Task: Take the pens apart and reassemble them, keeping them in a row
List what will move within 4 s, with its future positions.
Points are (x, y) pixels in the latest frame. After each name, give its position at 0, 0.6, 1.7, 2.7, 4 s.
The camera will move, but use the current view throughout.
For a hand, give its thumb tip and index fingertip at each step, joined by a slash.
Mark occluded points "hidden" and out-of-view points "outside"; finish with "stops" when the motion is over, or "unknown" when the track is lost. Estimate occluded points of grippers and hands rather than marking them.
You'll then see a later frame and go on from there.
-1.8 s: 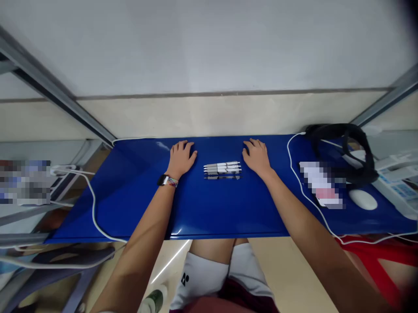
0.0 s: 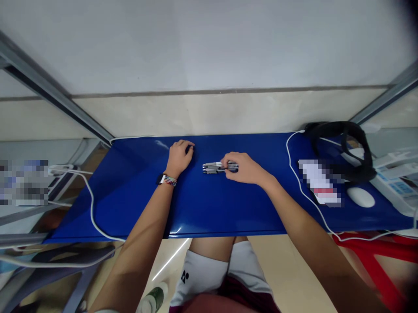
dark gray pen: (224, 168) (222, 150) (219, 148) (219, 148) (220, 142)
left hand: (192, 148)/(195, 146) (213, 150)/(212, 152) (208, 145)/(207, 150) (209, 146)/(208, 145) (201, 143)/(202, 139)
right hand: (227, 172)/(225, 171) (229, 153)/(226, 153) (231, 147)/(231, 147) (233, 146)/(233, 144) (242, 140)/(241, 139)

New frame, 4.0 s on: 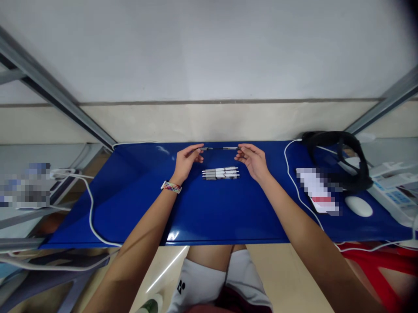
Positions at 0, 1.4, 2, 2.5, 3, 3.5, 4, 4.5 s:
left hand: (201, 150)/(203, 146) (200, 146)/(197, 155) (204, 149)/(201, 157) (206, 149)/(197, 166) (210, 154)/(204, 159) (208, 153)/(210, 147) (209, 153)/(210, 153) (212, 159)/(211, 155)
right hand: (241, 148)/(240, 146) (246, 148)/(245, 146) (240, 150)/(239, 148) (233, 154)/(232, 152) (234, 154)/(233, 151) (235, 153)/(234, 151) (234, 154)/(233, 152) (237, 156)/(236, 155)

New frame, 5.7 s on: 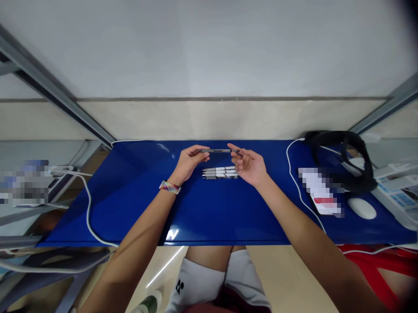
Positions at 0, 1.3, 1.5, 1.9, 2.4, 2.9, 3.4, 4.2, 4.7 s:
left hand: (210, 154)/(209, 149) (212, 153)/(210, 150) (212, 153)/(210, 150) (212, 153)/(208, 151) (212, 153)/(209, 151) (212, 153)/(208, 151) (212, 154)/(208, 151) (210, 153)/(206, 151) (213, 160)/(213, 159)
right hand: (242, 150)/(230, 146) (245, 150)/(240, 147) (245, 150)/(241, 148) (245, 150)/(240, 147) (247, 150)/(245, 144) (247, 149)/(241, 146) (249, 148)/(241, 144) (239, 147)/(234, 145) (233, 156)/(230, 155)

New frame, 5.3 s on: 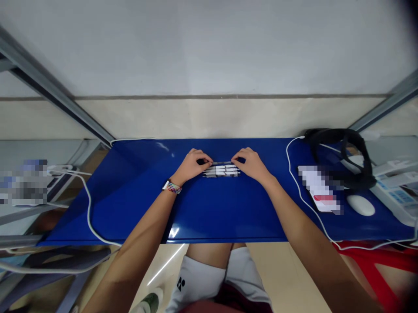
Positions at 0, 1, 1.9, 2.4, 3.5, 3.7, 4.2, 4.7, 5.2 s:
dark gray pen: (221, 177) (221, 177) (221, 177) (218, 178) (222, 154) (223, 151) (219, 154) (219, 151) (221, 151)
left hand: (212, 164)/(214, 164) (209, 151)/(212, 156) (207, 149)/(211, 156) (208, 149)/(211, 157) (215, 152)/(214, 152) (212, 150)/(210, 150) (208, 146)/(205, 161) (206, 146)/(206, 159) (208, 148)/(205, 157)
right hand: (232, 159)/(231, 163) (237, 154)/(231, 154) (222, 172)/(222, 177) (220, 183)/(221, 180) (232, 151)/(233, 156) (239, 147)/(238, 151) (231, 154)/(233, 153) (236, 149)/(237, 149) (237, 148)/(238, 148)

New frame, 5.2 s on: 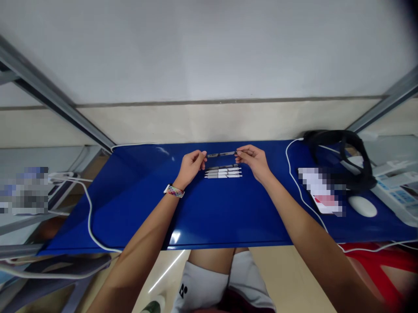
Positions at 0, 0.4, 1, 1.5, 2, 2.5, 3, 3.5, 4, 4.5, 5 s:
left hand: (208, 152)/(206, 161) (206, 150)/(208, 161) (203, 149)/(203, 151) (203, 151)/(202, 148) (202, 149)/(201, 151) (202, 149)/(202, 148) (202, 150)/(202, 147) (202, 150)/(201, 147) (208, 154)/(207, 151) (206, 150)/(205, 160) (208, 152)/(205, 163)
right hand: (237, 152)/(238, 151) (236, 152)/(238, 151) (242, 148)/(243, 148) (247, 147)/(248, 146) (246, 147)/(247, 146) (247, 146)/(247, 146) (247, 147)/(247, 146) (248, 147)/(248, 146) (239, 150)/(240, 150) (235, 153)/(235, 151) (236, 152)/(235, 151)

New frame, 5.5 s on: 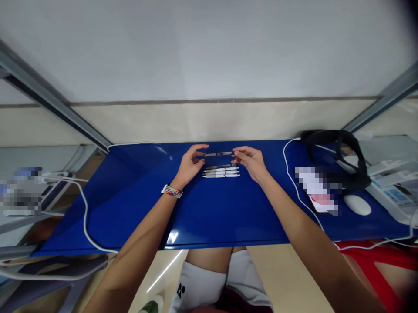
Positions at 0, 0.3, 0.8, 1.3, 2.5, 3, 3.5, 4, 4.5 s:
left hand: (207, 161)/(208, 148) (208, 156)/(208, 148) (209, 159)/(207, 151) (212, 160)/(209, 158) (211, 158)/(208, 156) (212, 156)/(207, 154) (212, 157)/(208, 153) stops
right hand: (234, 152)/(234, 151) (233, 153)/(233, 151) (233, 153)/(233, 151) (232, 153)/(232, 152) (237, 150)/(233, 149) (240, 151)/(232, 147) stops

